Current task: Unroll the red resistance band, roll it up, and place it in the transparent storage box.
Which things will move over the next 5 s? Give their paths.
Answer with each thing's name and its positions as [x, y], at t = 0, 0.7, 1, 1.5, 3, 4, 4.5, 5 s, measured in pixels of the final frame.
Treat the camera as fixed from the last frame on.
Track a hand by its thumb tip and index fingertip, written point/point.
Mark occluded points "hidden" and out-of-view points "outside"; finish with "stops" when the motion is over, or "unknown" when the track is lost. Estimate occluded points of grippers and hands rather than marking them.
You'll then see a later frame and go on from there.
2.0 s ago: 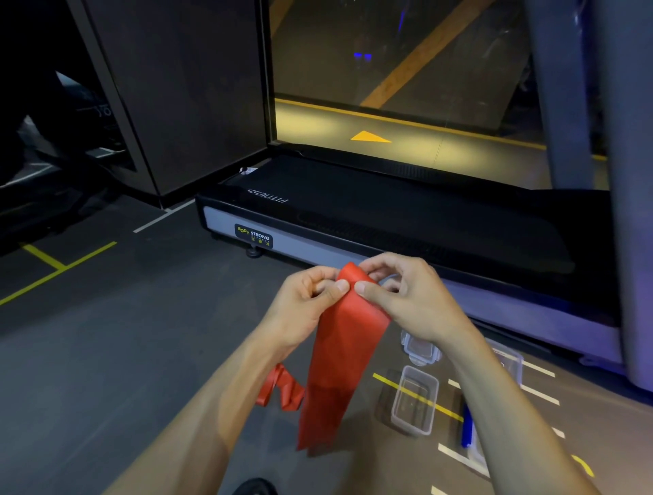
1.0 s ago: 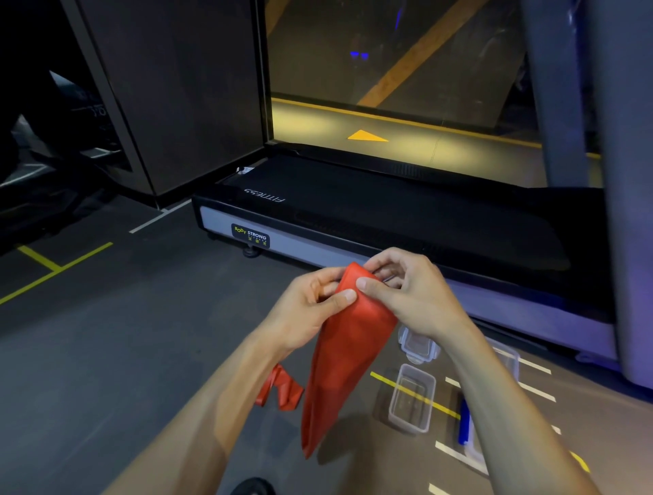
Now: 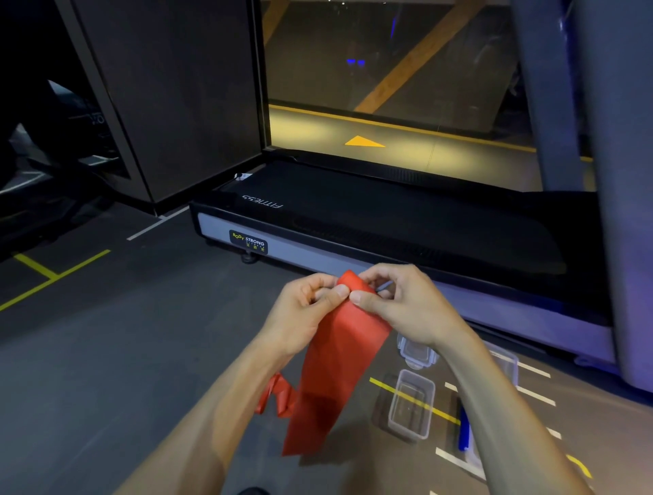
wide red resistance band: [339, 359] [353, 350] [341, 365] [345, 357] [343, 342] stops
right hand: [351, 295]/[352, 290] [357, 283]/[360, 294] [349, 301]/[355, 302] [357, 288]/[363, 309] [361, 284]/[357, 293] [348, 297]/[344, 295] [361, 280]/[352, 296] [357, 289]/[352, 288]

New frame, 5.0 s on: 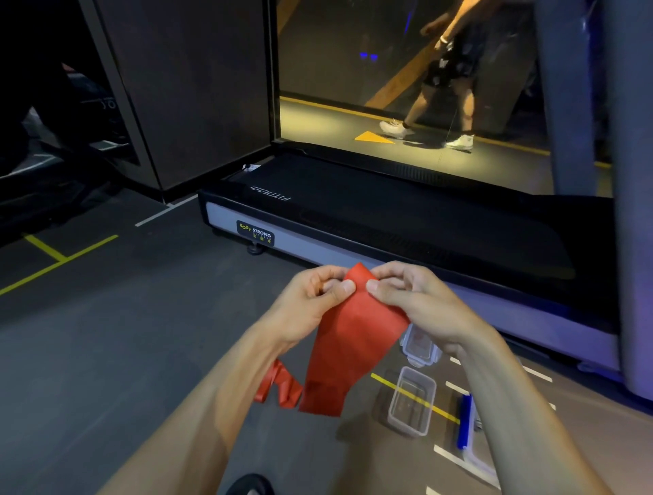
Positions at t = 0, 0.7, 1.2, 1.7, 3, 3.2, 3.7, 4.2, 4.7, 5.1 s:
wide red resistance band: [350, 337] [355, 337] [347, 342] [361, 335] [358, 346] [367, 322] [352, 351] [363, 327] stops
left hand: [352, 283]/[360, 281] [354, 291]/[362, 282] [357, 282]/[353, 288] [349, 287]/[361, 281] [356, 292]/[366, 287] [356, 294]/[363, 302] [361, 284]/[356, 314] [356, 292]/[358, 307] [356, 285]/[359, 304] [357, 301]/[366, 310]
right hand: [369, 283]/[364, 282] [366, 280]/[373, 280] [363, 285]/[360, 294] [368, 268]/[363, 287] [364, 279]/[368, 277] [369, 279]/[374, 272] [365, 275]/[367, 287] [373, 268]/[371, 274] [360, 276]/[367, 291] [371, 272]/[372, 283]

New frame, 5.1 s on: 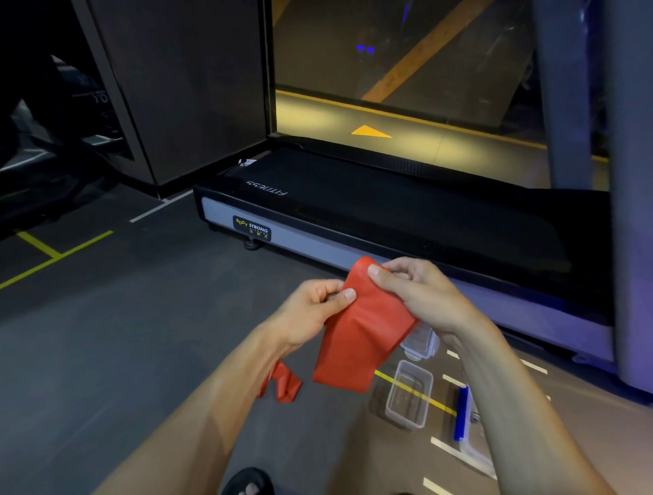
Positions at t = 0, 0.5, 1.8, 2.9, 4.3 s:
wide red resistance band: [360, 326] [358, 326] [363, 318] [369, 305] [378, 287]
left hand: [354, 295]/[362, 303] [362, 285]/[356, 302] [353, 283]/[356, 298] [357, 277]/[356, 295] [362, 269]/[369, 255]
right hand: [368, 266]/[369, 276] [363, 276]/[363, 288] [356, 266]/[357, 290] [376, 258]/[361, 281] [386, 251]/[372, 275]

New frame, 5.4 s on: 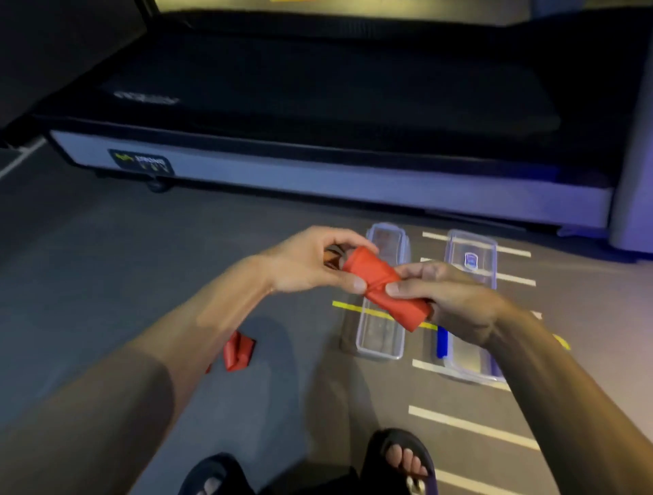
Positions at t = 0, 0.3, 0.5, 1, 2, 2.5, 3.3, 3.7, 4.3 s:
wide red resistance band: [384, 287] [388, 325] [388, 334] [380, 344] [371, 308] stops
narrow red loop resistance band: [237, 350] [237, 350] [237, 350] [237, 350] [237, 350] [237, 350] [220, 342] [210, 337] outside
left hand: [361, 291]/[372, 255] [371, 329]/[381, 301] [373, 334]/[380, 308] [371, 326]/[386, 311] [360, 319]/[368, 317] [333, 323]/[341, 313] [232, 362]/[223, 349] [225, 331]/[215, 334] unknown
right hand: [387, 293]/[377, 288] [388, 331]/[379, 317] [392, 318]/[380, 320] [383, 330]/[368, 327] [372, 308]/[378, 302] [369, 312]/[372, 308] [273, 351]/[271, 347] [268, 330]/[264, 318] outside

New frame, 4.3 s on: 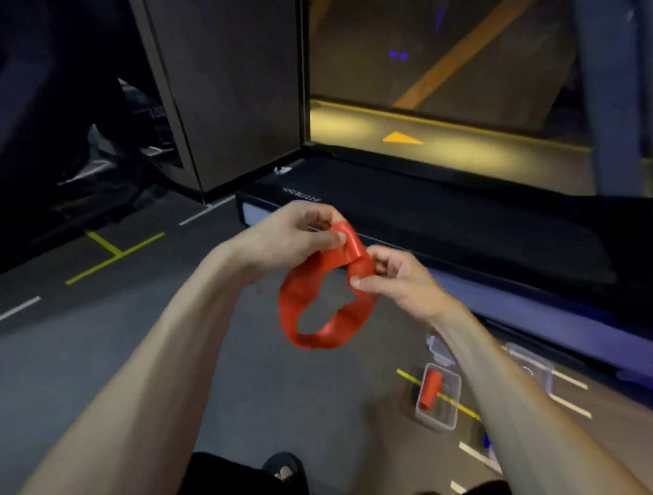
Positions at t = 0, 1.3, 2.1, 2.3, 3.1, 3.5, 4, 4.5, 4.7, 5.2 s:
narrow red loop resistance band: [324, 286] [371, 325] [363, 343] [374, 342] [362, 322] [364, 326] [369, 327] [372, 332] [377, 338] [373, 332]
left hand: [340, 239]/[345, 246] [301, 341]/[299, 322] [364, 315]/[361, 315] [359, 300]/[356, 302] [363, 283]/[361, 282] [364, 280]/[368, 272] [366, 279]/[371, 269] [368, 279]/[379, 274] [373, 282]/[377, 276] [372, 288]/[379, 283]
right hand: [350, 289]/[351, 271] [420, 304]/[387, 273] [385, 317]/[375, 311] [394, 306]/[374, 304] [378, 281]/[378, 278] [384, 282]/[379, 274] [386, 279]/[380, 269] [390, 277]/[385, 269] [390, 285]/[385, 275] [386, 291]/[387, 288]

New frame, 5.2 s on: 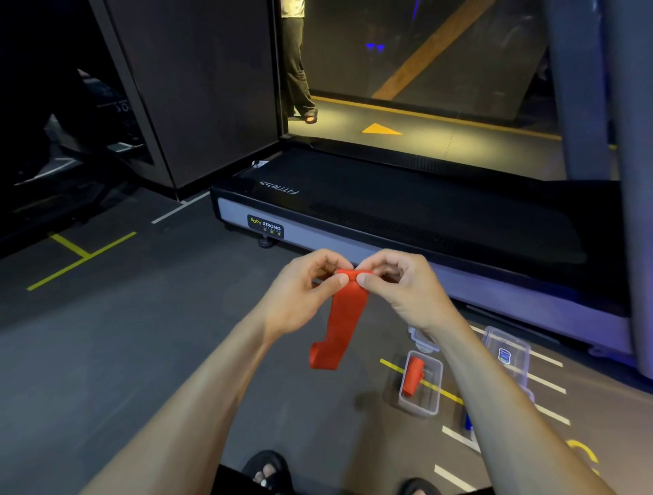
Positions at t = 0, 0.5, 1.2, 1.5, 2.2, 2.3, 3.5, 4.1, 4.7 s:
narrow red loop resistance band: [342, 322] [341, 331] [339, 328] [329, 324] [327, 324] [331, 317] [328, 322] [330, 315] [343, 313]
left hand: [344, 277]/[350, 271] [348, 274]/[349, 272] [341, 270]/[343, 270] [338, 280]/[339, 272] [339, 277]/[341, 268] [341, 277]/[339, 266] [345, 275]/[345, 268] [344, 273]/[342, 267] [347, 284]/[357, 284]
right hand: [358, 279]/[358, 276] [356, 278]/[359, 274] [350, 275]/[348, 272] [346, 277]/[345, 277] [350, 272]/[349, 275] [351, 272]/[350, 276] [353, 272]/[350, 275] [353, 272]/[352, 271] [361, 265]/[358, 262]

